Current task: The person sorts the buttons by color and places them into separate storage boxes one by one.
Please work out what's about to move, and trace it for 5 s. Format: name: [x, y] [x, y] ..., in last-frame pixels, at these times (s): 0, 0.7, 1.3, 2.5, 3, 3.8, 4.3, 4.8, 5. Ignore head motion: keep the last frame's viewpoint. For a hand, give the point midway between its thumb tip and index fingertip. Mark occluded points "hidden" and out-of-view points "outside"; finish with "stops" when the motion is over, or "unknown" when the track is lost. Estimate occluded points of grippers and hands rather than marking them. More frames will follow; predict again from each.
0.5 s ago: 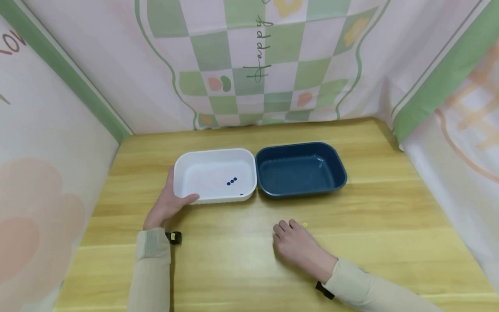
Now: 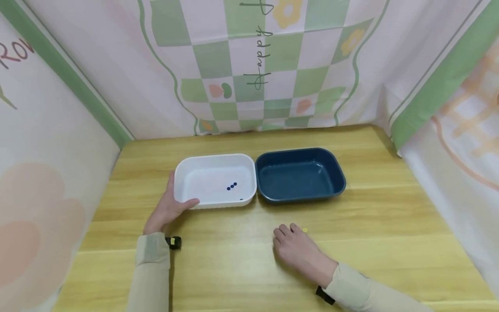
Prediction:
dark blue button: hidden hidden hidden [271, 208] [272, 203] [266, 191] [250, 176] [246, 174] [244, 174]
right hand: [291, 242] [291, 241] [292, 240] [283, 212] [285, 206] [278, 194] [261, 180] [258, 177] [256, 177]

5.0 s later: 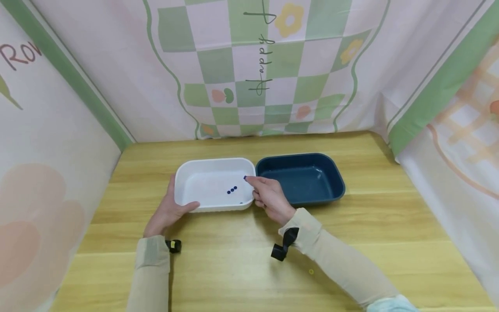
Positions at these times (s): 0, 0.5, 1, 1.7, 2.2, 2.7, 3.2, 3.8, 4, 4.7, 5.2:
dark blue button: [245, 178] [241, 194] stops
right hand: [257, 180] [257, 186] [288, 259] [288, 262] [297, 255] [295, 248] [292, 248] [293, 250] [294, 247] [280, 226] [284, 222]

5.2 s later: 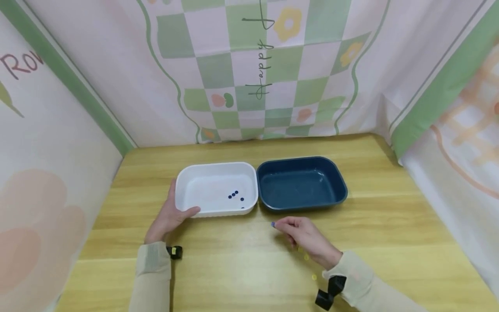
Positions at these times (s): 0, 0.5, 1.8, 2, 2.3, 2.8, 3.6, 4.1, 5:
dark blue button: [273, 224] [273, 216] [239, 207] stops
yellow button: hidden hidden hidden hidden hidden hidden hidden [294, 216] [305, 199]
right hand: [285, 226] [284, 219] [262, 193] [277, 222] [305, 243] [307, 242] [296, 235] [305, 219] [320, 204]

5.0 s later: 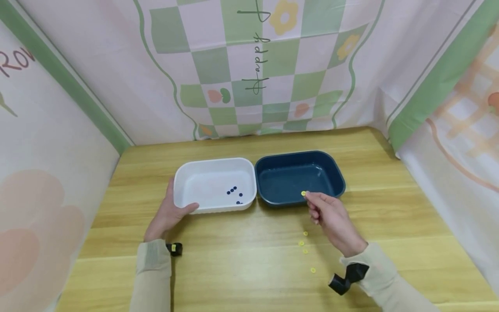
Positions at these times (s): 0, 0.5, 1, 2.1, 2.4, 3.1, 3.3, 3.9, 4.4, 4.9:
yellow button: [303, 193] [308, 184] [311, 181] [306, 199] stops
yellow button: [302, 244] [302, 244] [302, 244] [302, 244] [300, 239] [293, 227] [291, 224] [309, 191] [315, 187] [312, 197]
right hand: [318, 198] [319, 186] [322, 182] [308, 230] [312, 245] [308, 238] [304, 224] [319, 195] [327, 192] [308, 218]

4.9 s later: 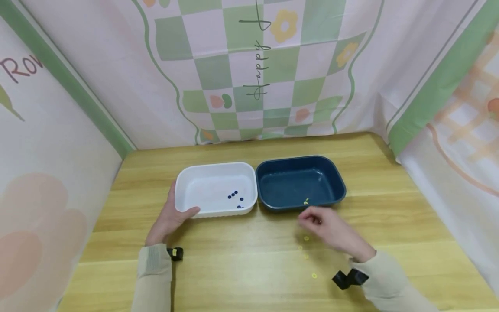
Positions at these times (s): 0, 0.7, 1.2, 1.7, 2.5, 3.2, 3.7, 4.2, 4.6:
yellow button: [301, 248] hidden hidden [296, 224] [299, 212] [306, 195] [310, 186] [311, 184] [302, 200]
right hand: [309, 222] [308, 249] [307, 246] [310, 228] [313, 216] [318, 199] [327, 192] [326, 188] [324, 186]

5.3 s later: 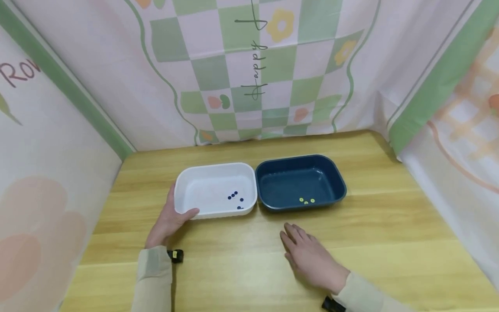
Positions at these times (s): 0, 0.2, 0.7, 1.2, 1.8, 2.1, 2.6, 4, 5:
yellow button: hidden hidden hidden hidden hidden hidden hidden [290, 220] [304, 195]
right hand: [293, 242] [300, 241] [314, 241] [319, 242] [320, 244] [319, 244] [320, 245] [304, 222] [315, 197]

